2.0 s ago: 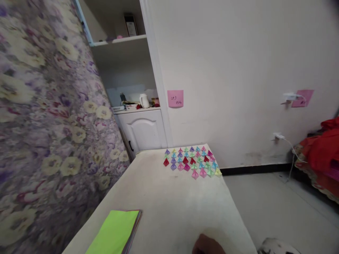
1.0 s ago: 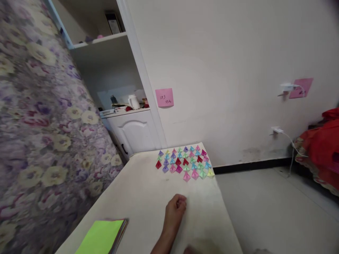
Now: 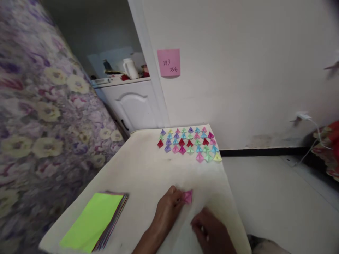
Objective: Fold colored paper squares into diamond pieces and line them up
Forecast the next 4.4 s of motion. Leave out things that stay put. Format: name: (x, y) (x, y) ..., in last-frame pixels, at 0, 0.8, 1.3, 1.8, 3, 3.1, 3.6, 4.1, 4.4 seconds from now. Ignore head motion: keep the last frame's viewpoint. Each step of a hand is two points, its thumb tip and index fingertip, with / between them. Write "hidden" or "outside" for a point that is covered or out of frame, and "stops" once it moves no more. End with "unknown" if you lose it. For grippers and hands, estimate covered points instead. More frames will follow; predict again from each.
pink folded paper diamond: (188, 197) hidden hidden (186, 218) hidden hidden (189, 213) (187, 216) (187, 216)
left hand: (181, 202)/(183, 205) (182, 224)/(189, 223) (182, 222)/(187, 223) (180, 214)/(182, 219) (187, 211)/(189, 219) (186, 211)/(188, 219) (187, 210)/(188, 218) (176, 210)/(182, 209) (174, 211)/(179, 211)
right hand: (198, 224)/(195, 229) (185, 213)/(187, 217) (185, 214)/(186, 217) (203, 204)/(195, 200) (193, 206)/(191, 211) (193, 207)/(191, 212) (199, 203)/(196, 207) (196, 209)/(190, 209) (196, 205)/(193, 205)

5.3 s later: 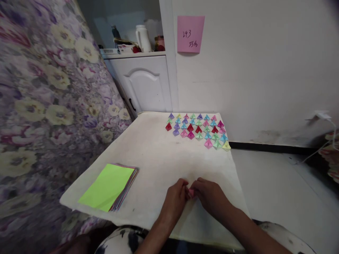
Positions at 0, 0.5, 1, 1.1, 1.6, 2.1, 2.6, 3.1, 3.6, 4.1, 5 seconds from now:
pink folded paper diamond: (191, 193) (199, 189) (199, 146) (199, 142) (199, 141) (199, 140) (199, 142) (199, 145) stops
left hand: (185, 186)/(191, 188) (197, 187)/(194, 194) (196, 145)/(195, 149) (196, 142)/(195, 145) (197, 141)/(197, 143) (197, 141)/(197, 143) (195, 137)/(194, 141) (165, 158)/(163, 165) (116, 174)/(118, 173) (97, 196)/(102, 191) (118, 199)/(115, 197)
right hand: (199, 190)/(194, 194) (212, 178)/(208, 177) (213, 178)/(209, 179) (211, 178)/(207, 178) (208, 180)/(204, 179) (209, 180)/(203, 179) (208, 179)/(204, 179) (202, 185)/(199, 185) (200, 187)/(197, 189) (197, 188)/(199, 191) (196, 188)/(200, 191)

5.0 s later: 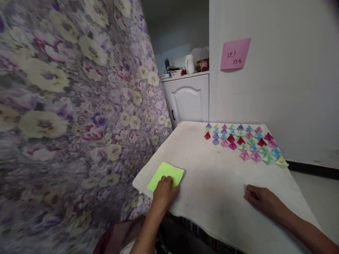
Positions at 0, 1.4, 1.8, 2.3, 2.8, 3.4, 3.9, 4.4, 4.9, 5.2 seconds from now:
lime green paper sheet: (166, 176) (176, 165) (237, 196) (241, 202) (245, 210) (240, 193) (235, 189) (238, 198) (249, 226) (245, 215)
left hand: (176, 187)/(173, 185) (181, 176)/(183, 177) (243, 222)/(241, 222) (232, 223)/(239, 223) (224, 207)/(217, 197) (228, 196)/(211, 176) (229, 202)/(230, 196) (225, 200)/(229, 203) (246, 213)/(245, 221) (246, 211)/(242, 216)
right hand: (247, 196)/(252, 200) (244, 194)/(251, 199) (244, 187)/(241, 188) (254, 200)/(253, 198) (265, 212)/(258, 209) (264, 198)/(261, 190) (264, 203)/(254, 193) (263, 200)/(260, 202) (255, 209)/(254, 203) (251, 210)/(248, 199)

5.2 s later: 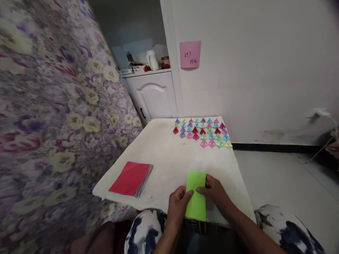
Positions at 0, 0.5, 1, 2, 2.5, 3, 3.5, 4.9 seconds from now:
lime green paper sheet: (196, 195) (197, 195) (200, 193) (197, 188) (201, 191) (200, 187) (201, 192) (199, 198)
left hand: (194, 192)/(193, 197) (191, 191)/(191, 195) (187, 200)/(188, 193) (212, 212)/(209, 192) (195, 201)/(191, 185) (207, 203)/(206, 186) (192, 203)/(188, 187) (198, 223)/(195, 217)
right hand: (198, 190)/(198, 181) (202, 200)/(197, 190) (212, 191)/(207, 176) (208, 204)/(203, 188) (210, 226)/(208, 199) (201, 210)/(200, 188) (216, 207)/(212, 192) (214, 198)/(213, 194)

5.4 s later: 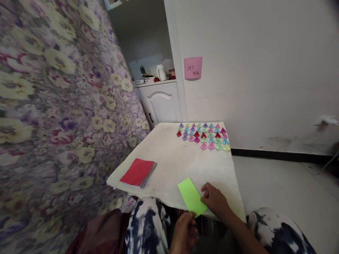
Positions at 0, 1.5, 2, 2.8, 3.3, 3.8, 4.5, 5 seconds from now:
lime green paper sheet: (192, 197) (180, 171) (187, 155) (181, 156) (182, 157) (183, 156) stops
left hand: (193, 212)/(193, 216) (179, 173)/(182, 170) (192, 156)/(192, 157) (185, 156)/(188, 158) (186, 158)/(189, 159) (186, 158)/(193, 163) (191, 159)/(194, 167) (188, 159)/(190, 167)
right hand: (206, 198)/(203, 192) (189, 174)/(188, 167) (197, 155)/(197, 150) (196, 162)/(191, 158) (195, 161)/(193, 160) (196, 157)/(198, 159) (196, 158)/(198, 153) (198, 156)/(200, 155)

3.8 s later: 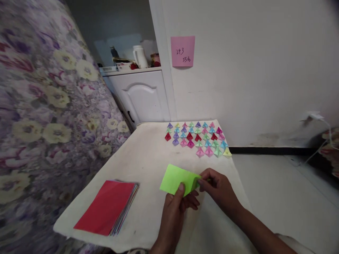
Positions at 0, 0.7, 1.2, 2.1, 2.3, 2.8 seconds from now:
lime green paper sheet: (180, 181) (183, 181) (181, 178) (199, 184) (199, 185) (198, 186)
left hand: (185, 185)/(195, 191) (192, 187)/(198, 199) (188, 186)/(192, 198) (198, 192)/(198, 201) (193, 188)/(194, 195) (188, 187)/(191, 192)
right hand: (199, 181)/(202, 184) (200, 182)/(201, 174) (202, 180)/(204, 176) (200, 190)/(201, 192) (199, 191)/(199, 192) (198, 192)/(196, 193)

